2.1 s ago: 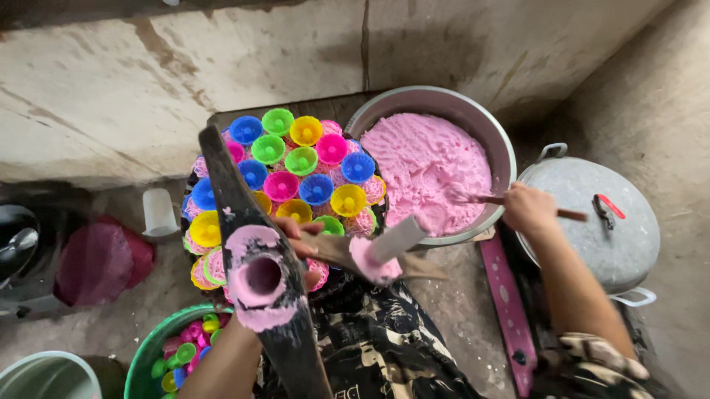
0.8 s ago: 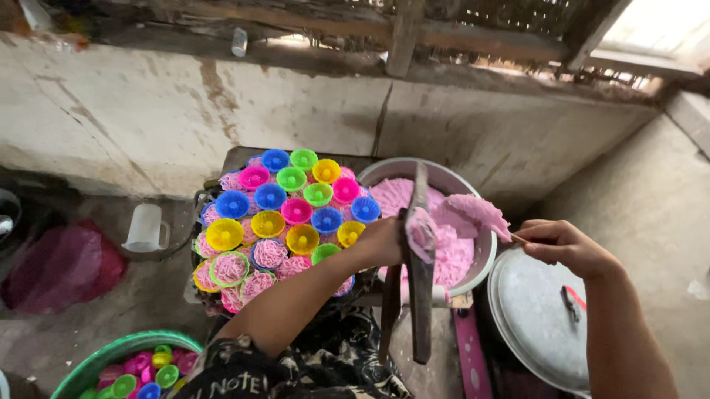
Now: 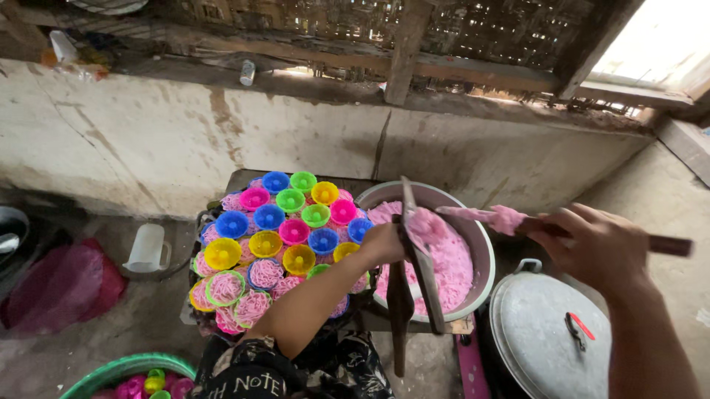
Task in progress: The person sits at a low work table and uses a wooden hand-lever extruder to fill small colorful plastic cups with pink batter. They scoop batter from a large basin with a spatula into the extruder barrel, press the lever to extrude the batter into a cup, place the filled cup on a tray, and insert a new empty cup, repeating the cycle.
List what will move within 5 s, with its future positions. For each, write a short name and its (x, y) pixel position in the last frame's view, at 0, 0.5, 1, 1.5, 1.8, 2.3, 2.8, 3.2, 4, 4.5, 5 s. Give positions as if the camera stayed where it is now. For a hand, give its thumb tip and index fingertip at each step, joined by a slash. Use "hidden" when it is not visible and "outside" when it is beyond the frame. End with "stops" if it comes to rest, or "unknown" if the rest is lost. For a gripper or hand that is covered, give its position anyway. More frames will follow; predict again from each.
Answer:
dark wooden extruder handle with metal barrel: (417, 242) (423, 256) (408, 237) (426, 257) (408, 239) (424, 251) (431, 233) (420, 233) (303, 203) (237, 269) (227, 265)
wooden extruder handle with white plunger: (399, 297) (399, 306) (404, 298) (401, 308) (397, 301) (397, 312) (417, 294) (415, 294) (400, 292) (320, 257) (248, 252)
wooden-handled batter spatula: (552, 228) (498, 246) (525, 252) (498, 244) (533, 240) (505, 245) (482, 239) (480, 245) (469, 282) stops
left hand: (409, 254)/(403, 244) (416, 271)/(409, 252) (402, 242)/(397, 237) (414, 264)/(409, 256) (400, 247)/(397, 245) (410, 265)/(406, 253) (416, 237)/(414, 228) (412, 239)/(410, 231) (340, 240)/(348, 213) (238, 284)/(245, 245) (214, 292)/(207, 272)
right hand: (522, 228)/(538, 222) (469, 253)/(473, 248) (507, 253)/(518, 242) (455, 255)/(463, 247) (510, 251)/(521, 240) (457, 253)/(469, 247) (469, 239)/(480, 236) (469, 248)/(481, 244) (435, 291)/(385, 289) (288, 315)/(331, 214) (236, 329)/(267, 215)

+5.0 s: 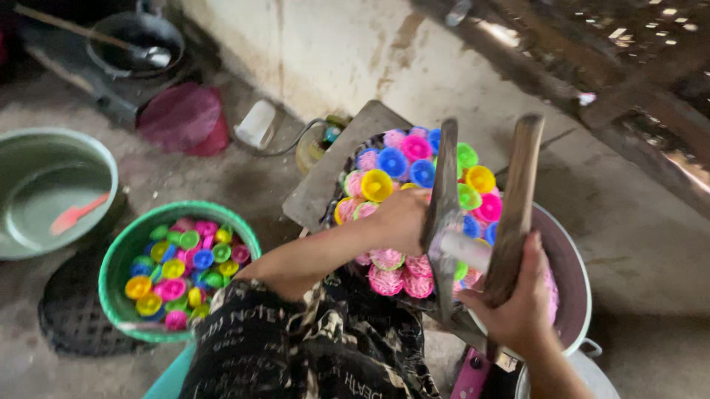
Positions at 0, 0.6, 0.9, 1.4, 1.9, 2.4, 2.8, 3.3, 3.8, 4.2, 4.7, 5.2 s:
dark wooden extruder handle with metal barrel: (442, 231) (433, 225) (414, 166) (401, 167) (386, 172) (393, 154) (405, 142) (400, 139) (389, 138) (388, 148) (447, 148) (435, 156)
wooden extruder handle with white plunger: (507, 249) (529, 221) (472, 139) (448, 149) (425, 163) (448, 133) (443, 124) (428, 126) (414, 127) (416, 137) (477, 137) (456, 147)
left hand: (420, 245)/(420, 226) (403, 160)/(480, 79) (393, 81)/(433, 18) (343, 46)/(381, 45) (320, 48)/(348, 51) (331, 17)/outside (336, 13)/(384, 3) (324, 9)/(361, 10) (309, 5)/(347, 13) (311, 10)/(359, 12) (379, 5)/outside (375, 29)/(415, 37)
right hand: (463, 297)/(543, 231) (488, 235)/(440, 222) (491, 210)/(440, 211) (498, 211)/(458, 209) (479, 234)/(451, 214) (489, 197)/(431, 198) (483, 163)/(444, 176) (475, 179)/(460, 188) (456, 184)/(446, 193) (459, 192)/(438, 203) (521, 185)/(492, 196) (497, 189)/(482, 210)

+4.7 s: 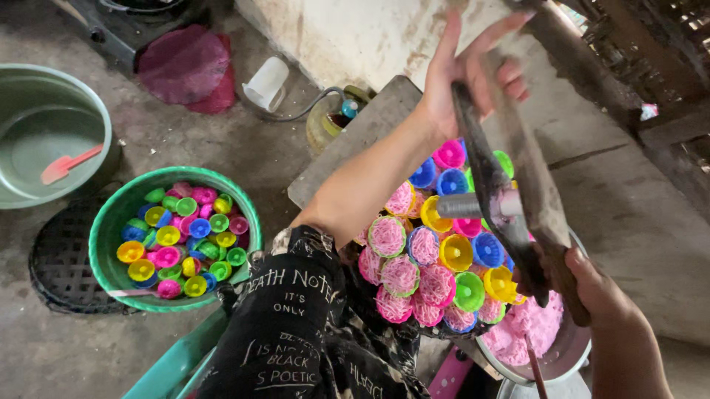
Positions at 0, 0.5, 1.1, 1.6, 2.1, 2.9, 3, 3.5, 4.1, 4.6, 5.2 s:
dark wooden extruder handle with metal barrel: (497, 204) (476, 200) (474, 203) (468, 205) (555, 232) (557, 393) (557, 392) (582, 381) (539, 346) (534, 356) (575, 375)
wooden extruder handle with white plunger: (539, 199) (504, 195) (499, 199) (489, 199) (586, 236) outside outside outside outside outside (530, 388)
wooden-handled batter spatula: (534, 361) (534, 361) (534, 361) (534, 361) (534, 361) (534, 361) (534, 361) (530, 368) (527, 376) (532, 397) outside
left hand: (448, 15)/(526, 18) (432, 38)/(483, 55) (427, 45)/(472, 69) (424, 40)/(461, 68) (530, 233)/(536, 209) outside/(549, 378) outside/(580, 383) outside (569, 377)/(586, 349) (555, 387)/(571, 360) (560, 378)/(565, 363)
right hand: (575, 255)/(532, 252) (539, 242)/(515, 259) (529, 245)/(516, 262) (514, 246)/(501, 251) (593, 270)/(571, 273) outside outside (538, 374)/(546, 371) (537, 384)/(534, 381) (538, 398)/(534, 391) outside

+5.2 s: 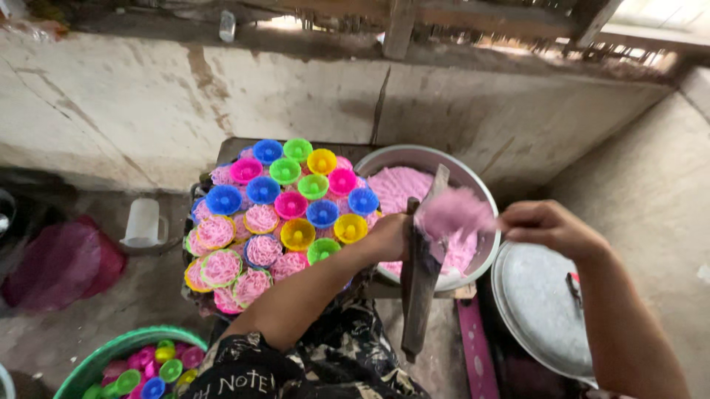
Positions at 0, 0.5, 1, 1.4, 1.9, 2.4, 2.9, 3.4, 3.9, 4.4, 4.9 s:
dark wooden extruder handle with metal barrel: (428, 238) (441, 223) (435, 222) (431, 229) (411, 206) (431, 228) (432, 200) (413, 197) (401, 191) (311, 187) (303, 269)
wooden extruder handle with white plunger: (408, 277) (421, 274) (413, 267) (408, 280) (412, 272) (408, 289) (422, 262) (410, 261) (402, 257) (389, 285) (370, 233)
wooden-handled batter spatula: (505, 223) (535, 209) (556, 216) (531, 219) (544, 214) (518, 215) (476, 222) (478, 239) (472, 236) (482, 281) (482, 281)
left hand: (418, 250)/(418, 236) (436, 227)/(428, 219) (430, 227)/(421, 218) (420, 226)/(416, 218) (405, 212)/(403, 212) (424, 230)/(415, 225) (418, 212)/(415, 204) (407, 200)/(401, 192) (396, 199)/(393, 195) (345, 229)/(350, 202) (315, 278)/(312, 227)
right hand: (509, 239)/(500, 232) (482, 214)/(479, 208) (535, 225)/(539, 211) (481, 226)/(498, 224) (525, 222)/(539, 205) (462, 232)/(467, 219) (482, 236)/(488, 230) (472, 242)/(483, 233) (470, 249)/(475, 238) (448, 273)/(385, 301) (388, 237)/(352, 225)

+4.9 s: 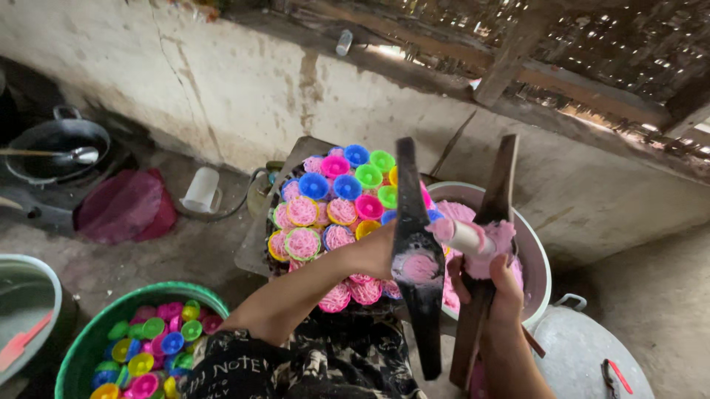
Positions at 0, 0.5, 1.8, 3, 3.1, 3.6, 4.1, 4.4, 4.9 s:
dark wooden extruder handle with metal barrel: (417, 264) (414, 236) (399, 208) (396, 209) (398, 211) (409, 205) (418, 251) (411, 238) (405, 241)
wooden extruder handle with white plunger: (488, 249) (485, 252) (434, 189) (415, 194) (418, 196) (437, 187) (440, 239) (431, 229) (419, 232)
left hand: (425, 274)/(435, 231) (389, 255)/(402, 242) (338, 97)/(376, 100) (321, 97)/(348, 111) (327, 103)/(353, 118) (330, 74)/(384, 74) (351, 136)/(384, 139) (338, 126)/(372, 133) (334, 131)/(367, 140)
right hand: (510, 256)/(467, 239) (456, 287)/(502, 232) (479, 221)/(444, 246) (465, 240)/(457, 254) (465, 246)/(458, 262) (500, 245)/(476, 271) (495, 278)/(481, 306) (479, 266)/(477, 295) (469, 271)/(462, 287)

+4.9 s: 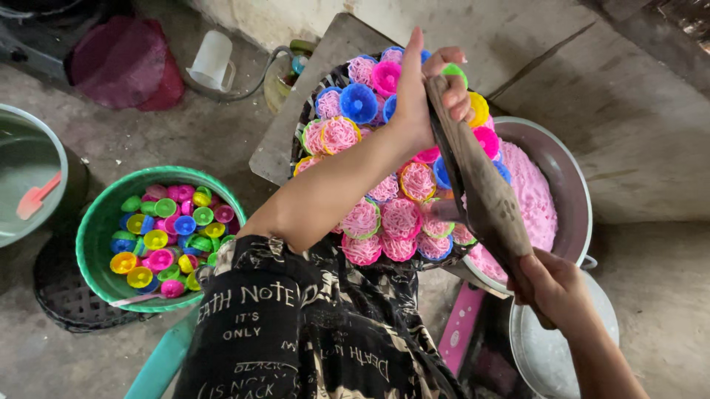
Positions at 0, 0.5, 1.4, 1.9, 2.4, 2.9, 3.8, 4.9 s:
dark wooden extruder handle with metal barrel: (468, 208) (456, 218) (650, 287) (495, 301) (511, 171) (513, 190) (505, 265) (420, 228)
wooden extruder handle with white plunger: (490, 202) (476, 216) outside outside (579, 334) (589, 339) (652, 347) (499, 256)
wooden-handled batter spatula: (541, 294) (541, 294) (541, 294) (541, 294) (541, 294) (541, 294) (541, 294) (516, 243)
left hand: (415, 35)/(460, 60) (411, 47)/(452, 76) (614, 290)/(614, 272) (484, 318)/(493, 285) (545, 169)/(546, 192) (551, 182)/(542, 190) (535, 282)/(548, 257) (446, 259)/(462, 233)
right hand: (530, 255)/(513, 266) (508, 273)/(496, 284) outside (680, 378)/(686, 374) (613, 300)/(693, 291) (633, 307)/outside outside (502, 236)/(494, 237)

